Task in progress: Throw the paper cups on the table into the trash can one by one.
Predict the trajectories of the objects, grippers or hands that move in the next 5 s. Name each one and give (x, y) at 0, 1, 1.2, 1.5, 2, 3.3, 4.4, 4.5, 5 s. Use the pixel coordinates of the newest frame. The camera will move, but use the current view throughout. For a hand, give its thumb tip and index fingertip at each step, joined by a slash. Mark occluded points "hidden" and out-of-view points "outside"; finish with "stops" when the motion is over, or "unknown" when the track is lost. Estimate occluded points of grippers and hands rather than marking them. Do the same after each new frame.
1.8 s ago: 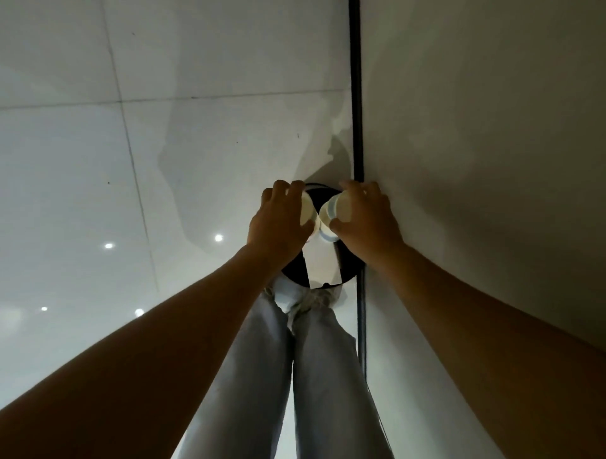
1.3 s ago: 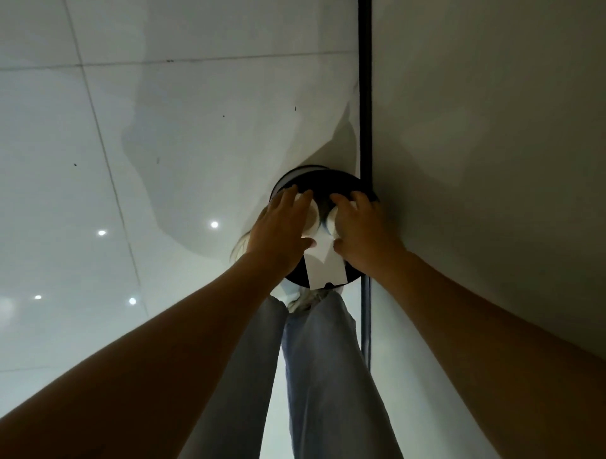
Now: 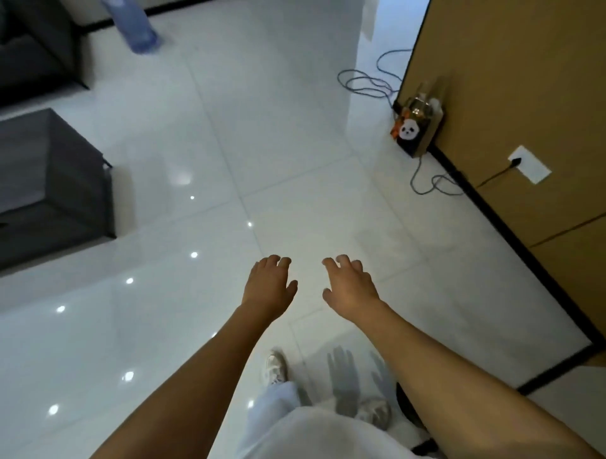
left hand: (296, 278)/(287, 257) (62, 166)/(57, 163) (45, 137)/(41, 138) (22, 107)/(19, 109) outside outside outside outside outside
right hand: (327, 285)/(327, 260) (97, 147)/(93, 136) (76, 119)/(72, 110) (39, 87)/(36, 80) (18, 33)/(16, 29) outside outside outside outside

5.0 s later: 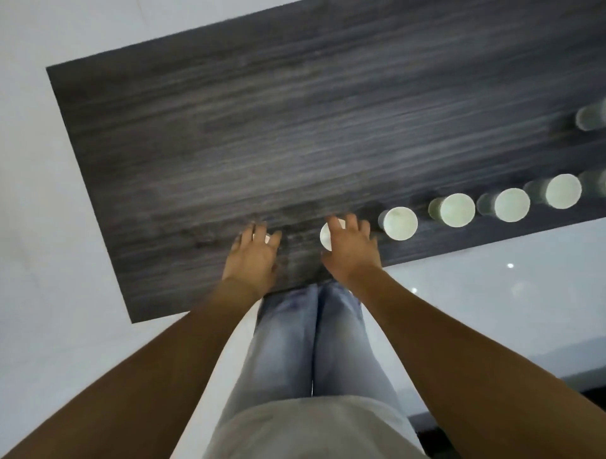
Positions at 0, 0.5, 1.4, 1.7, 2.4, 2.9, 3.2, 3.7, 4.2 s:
white paper cup: (261, 241) (255, 253) outside outside outside outside outside outside outside
white paper cup: (334, 236) (322, 243) outside outside outside outside outside outside outside
left hand: (276, 259)/(278, 226) (256, 272)/(261, 238) outside outside outside outside outside outside outside
right hand: (330, 249)/(331, 218) (319, 260)/(315, 228) outside outside outside outside outside outside outside

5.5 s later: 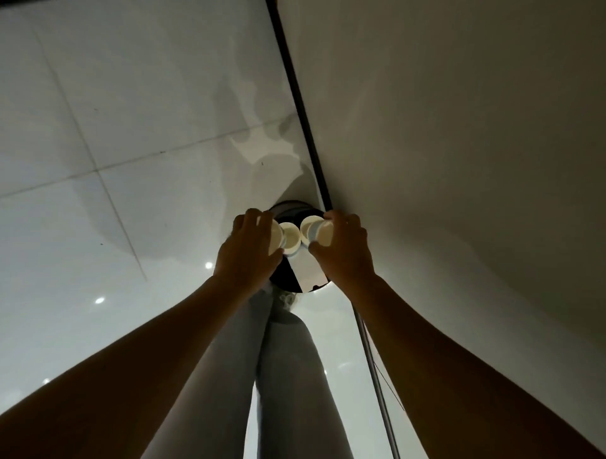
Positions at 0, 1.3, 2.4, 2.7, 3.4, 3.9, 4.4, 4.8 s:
left hand: (286, 246)/(270, 211) (171, 370)/(143, 319) outside outside outside outside outside outside
right hand: (309, 240)/(328, 213) (226, 352)/(199, 299) outside outside outside outside outside outside

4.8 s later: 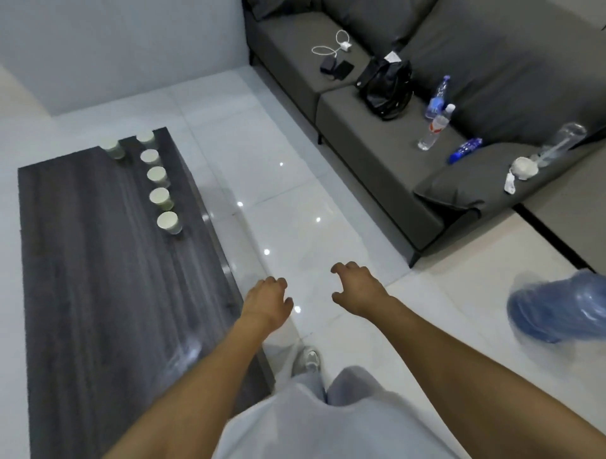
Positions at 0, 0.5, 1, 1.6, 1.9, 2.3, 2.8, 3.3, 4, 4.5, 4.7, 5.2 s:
white paper cup: (169, 222) (169, 222) (169, 222) (169, 222) (169, 222) (169, 222) (155, 216) (186, 251) (329, 452) outside outside hidden
white and green paper cup: (161, 199) (161, 199) (161, 199) (161, 199) (161, 199) (161, 199) (137, 193) (154, 234) (269, 435) outside outside hidden
left hand: (289, 294)/(282, 282) (251, 208)/(242, 207) (191, 181)/(185, 188) (142, 186)/(136, 193) (152, 194)/(141, 198) (176, 218)/(161, 218) (158, 209)/(142, 219) (188, 240)/(171, 262) (323, 436)/outside outside outside unknown
right hand: (338, 291)/(334, 267) (289, 190)/(280, 178) (216, 153)/(204, 147) (159, 160)/(151, 160) (152, 179)/(136, 180) (170, 200)/(154, 208) (146, 191)/(130, 203) (165, 226)/(146, 248) (274, 416)/(265, 455) outside outside unknown

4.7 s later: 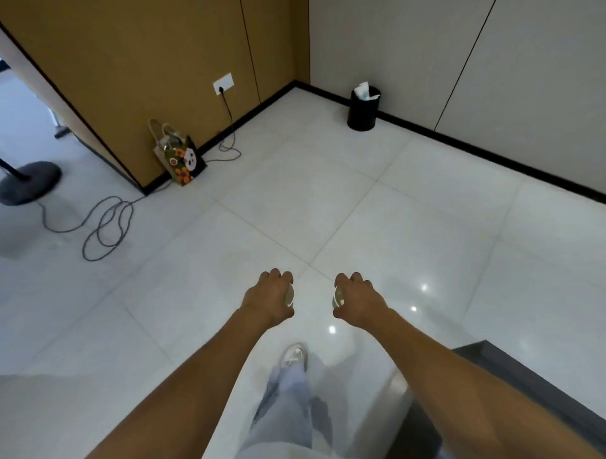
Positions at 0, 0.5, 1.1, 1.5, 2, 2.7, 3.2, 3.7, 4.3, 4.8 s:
white paper cup: (287, 295) (299, 170) (317, 76) (319, 35) (341, 16) (346, 9) (353, 27) (354, 64) (361, 86) (359, 62)
white and green paper cup: (339, 297) (337, 178) (348, 82) (344, 44) (362, 23) (366, 11) (367, 27) (364, 65) (364, 87) (362, 59)
left hand: (292, 304)/(289, 279) (302, 173)/(304, 160) (319, 78)/(320, 72) (321, 37)/(322, 32) (344, 17)/(343, 14) (349, 9)/(345, 8) (356, 27)/(349, 28) (357, 64)/(350, 64) (365, 84)/(357, 86) (358, 59)/(352, 62)
right hand: (336, 308)/(340, 284) (333, 185)/(341, 172) (345, 85)/(350, 79) (340, 46)/(347, 43) (359, 24)/(365, 21) (364, 13)/(365, 10) (367, 28)/(364, 27) (363, 66)/(360, 65) (365, 88)/(359, 88) (363, 60)/(356, 61)

